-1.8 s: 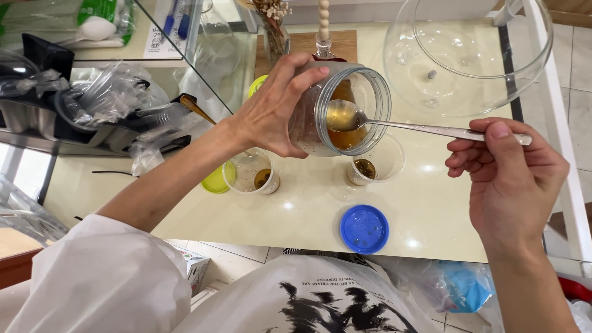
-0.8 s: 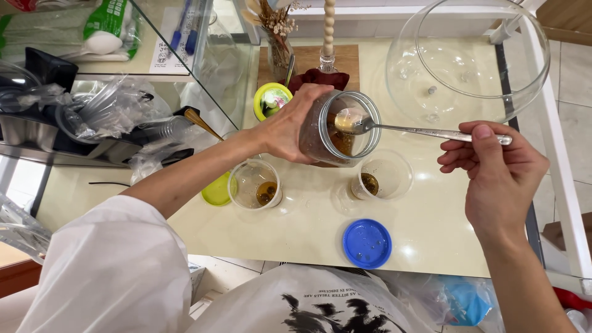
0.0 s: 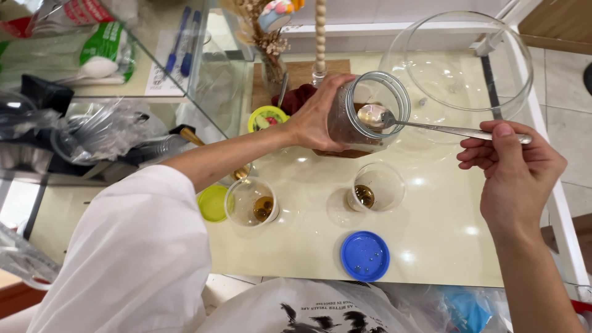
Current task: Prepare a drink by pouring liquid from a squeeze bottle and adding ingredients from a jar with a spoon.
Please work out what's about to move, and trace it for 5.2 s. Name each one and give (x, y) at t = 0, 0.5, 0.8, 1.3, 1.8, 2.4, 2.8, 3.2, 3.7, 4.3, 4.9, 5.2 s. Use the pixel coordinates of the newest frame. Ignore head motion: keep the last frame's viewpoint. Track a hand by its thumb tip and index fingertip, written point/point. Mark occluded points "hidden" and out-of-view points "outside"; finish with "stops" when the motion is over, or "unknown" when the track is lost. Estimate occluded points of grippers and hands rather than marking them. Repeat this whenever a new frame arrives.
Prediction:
glass jar of amber syrup: (363, 115) (364, 130) (348, 136) (348, 136) (348, 136) (348, 136) (348, 136) (348, 136) (348, 136) (361, 132) (377, 129) (366, 126)
long silver spoon: (442, 129) (441, 136) (422, 131) (406, 125) (406, 128) (423, 128) (428, 128) (419, 124) (428, 125) (418, 134) (413, 153) (408, 153)
left hand: (352, 149)/(354, 77) (346, 160)/(354, 97) (325, 169)/(330, 89) (356, 125)/(352, 108) (358, 101)/(350, 99) (308, 111)/(317, 94) (307, 96)/(315, 94) (306, 94)/(319, 90) (330, 160)/(335, 80) (349, 163)/(348, 97) (343, 162)/(384, 99) (333, 155)/(382, 103)
right hand: (502, 123)/(481, 132) (493, 134)/(476, 135) (471, 134)/(456, 133) (440, 121)/(430, 120) (443, 126)/(433, 123) (470, 125)/(455, 124) (477, 124)/(462, 124) (464, 118)/(450, 123) (479, 118)/(462, 125) (460, 126)/(446, 129) (444, 149)/(433, 150) (438, 150)/(425, 152)

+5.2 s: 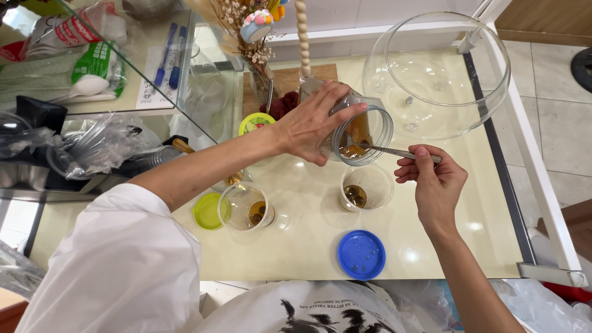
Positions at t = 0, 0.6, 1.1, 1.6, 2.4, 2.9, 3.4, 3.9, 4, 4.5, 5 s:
glass jar of amber syrup: (350, 128) (338, 131) (322, 139) (318, 140) (314, 150) (300, 144) (285, 167) (224, 287) (206, 300) (150, 313) (257, 292)
long silver spoon: (393, 152) (402, 149) (447, 190) (431, 193) (347, 127) (360, 88) (375, 26) (317, 79) (308, 87) (267, 115) (311, 91)
left hand: (323, 158)/(363, 105) (314, 166)/(337, 95) (304, 171)/(319, 99) (302, 174)/(314, 100) (307, 180)/(302, 101) (302, 167)/(266, 79) (289, 180)/(216, 74) (250, 293)/(156, 179) (235, 317)/(141, 208) outside/(95, 292) (285, 330)/(233, 260)
right hand: (421, 147)/(410, 150) (457, 147)/(443, 148) (510, 198)/(490, 198) (484, 217)/(471, 212) (373, 117)/(364, 115) (402, 52)/(389, 58) outside (382, 1)/(368, 22) (364, 15)/(354, 36) (289, 82)/(285, 90) (349, 65)/(342, 74)

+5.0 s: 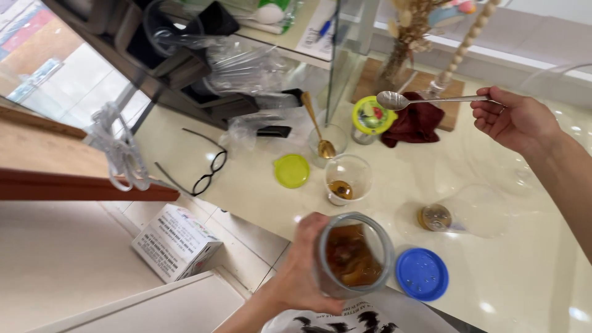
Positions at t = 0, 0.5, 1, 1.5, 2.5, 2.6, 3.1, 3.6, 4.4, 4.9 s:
glass jar of amber syrup: (352, 255) (391, 233) (396, 223) (395, 226) (367, 235) (370, 237) (372, 236) (375, 240) (368, 242) (373, 245)
long silver spoon: (438, 99) (493, 107) (409, 231) (407, 224) hidden hidden hidden hidden hidden hidden
blue jar lid: (422, 274) (422, 274) (422, 274) (413, 270) (385, 230) (386, 232) (389, 234) (388, 235) (385, 240) (391, 245)
left hand: (344, 302)/(325, 219) (386, 270)/(363, 205) (400, 266)/(364, 205) (400, 263)/(365, 204) (373, 265)/(365, 199) (376, 268)/(367, 203) (375, 265)/(367, 201) (383, 273)/(365, 211) (364, 273)/(371, 207) (366, 277)/(382, 211)
right hand: (496, 88)/(483, 94) (576, 97)/(555, 101) (423, 243)/(430, 228) (395, 294)/(448, 267) (380, 261)/(369, 203) (387, 266)/(360, 211) (383, 268)/(375, 198) (374, 266)/(371, 200) (385, 277)/(368, 210) (399, 284)/(370, 208)

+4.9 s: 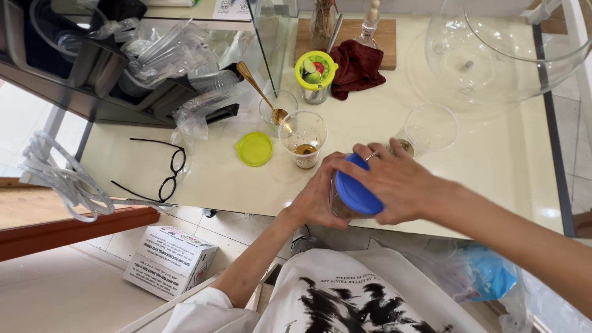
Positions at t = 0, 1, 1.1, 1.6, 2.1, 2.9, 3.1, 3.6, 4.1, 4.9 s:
glass jar of amber syrup: (345, 192) (344, 214) (326, 215) (245, 191) (243, 177) (243, 165) (244, 165) (244, 164) (245, 160) (270, 173)
long silver spoon: hidden (355, 212) (336, 212) (296, 171) (303, 169) (354, 122) (323, 142) (304, 150) (357, 118) (338, 165)
blue jar lid: (359, 185) (416, 194) stops
left hand: (347, 225)/(344, 158) (340, 251)/(321, 193) (327, 253)/(307, 201) (272, 219)/(227, 187) (257, 211)/(225, 168) (257, 201)/(222, 151) (258, 202)/(226, 152) (258, 201)/(228, 150) (259, 199)/(223, 144) (280, 212)/(262, 160)
right hand: (374, 217)/(329, 156) (371, 219)/(375, 215) (358, 219)/(362, 222) (316, 161)/(309, 154) (337, 149)/(327, 154) (400, 121)/(390, 116) (368, 131)/(358, 132) (341, 134)/(332, 136) (404, 112)/(393, 109) (368, 146)/(358, 148)

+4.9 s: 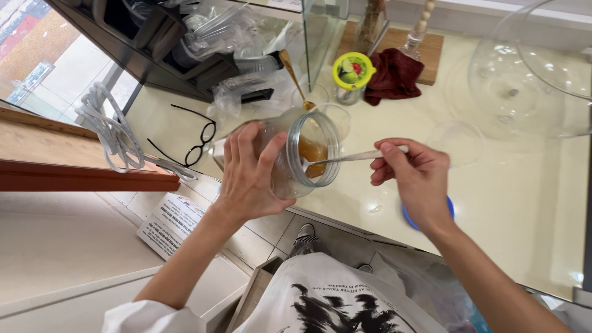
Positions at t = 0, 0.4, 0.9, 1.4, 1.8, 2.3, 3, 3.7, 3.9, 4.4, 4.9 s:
glass jar of amber syrup: (289, 152) (420, 104) (460, 82) (425, 84) (425, 93) (418, 94) (416, 85) (427, 108) (385, 184) (365, 193) (346, 190)
long silver spoon: (353, 158) (510, 120) (540, 125) (546, 157) (521, 135) (485, 134) (520, 125) (453, 57) (383, 152) (366, 179) hidden
blue jar lid: (427, 212) (427, 212) (427, 212) (427, 212) (427, 212) (427, 212) (427, 212) (425, 206) (421, 205) (439, 217) (355, 185)
left hand: (291, 192)/(283, 134) (370, 154)/(421, 59) (409, 116)/(474, 36) (385, 112)/(438, 49) (381, 119)/(436, 60) (377, 120)/(430, 61) (377, 117)/(424, 49) (390, 158)/(372, 42) (373, 219)/(348, 135) (357, 225)/(341, 166) (347, 219)/(346, 157)
right hand: (386, 145)/(376, 146) (590, 102)/(566, 106) outside outside outside/(580, 142) (561, 146)/(546, 144) outside (406, 224)/(454, 183) (400, 221)/(440, 184) (426, 246)/(451, 182) (351, 215)/(337, 162)

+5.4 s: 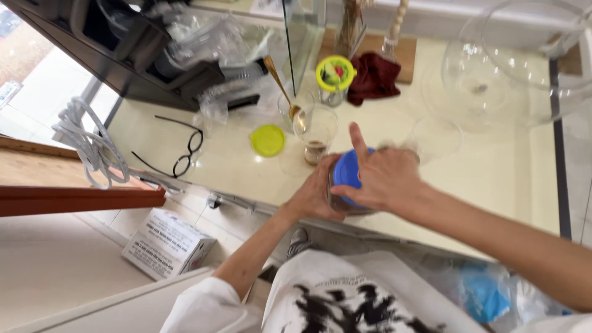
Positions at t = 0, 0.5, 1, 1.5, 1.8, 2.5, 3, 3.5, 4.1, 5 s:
glass jar of amber syrup: (344, 186) (348, 185) (348, 177) (396, 213) outside outside outside outside outside outside
blue jar lid: (354, 177) (357, 176) (360, 168) (403, 217) outside outside outside outside outside outside
left hand: (342, 216)/(336, 155) (345, 213)/(335, 153) (352, 207)/(336, 150) (370, 260)/(377, 191) outside/(554, 313) outside outside outside outside outside
right hand: (331, 192)/(350, 124) (363, 211)/(335, 160) (341, 195)/(346, 143) (360, 233)/(415, 181) outside outside outside outside outside outside

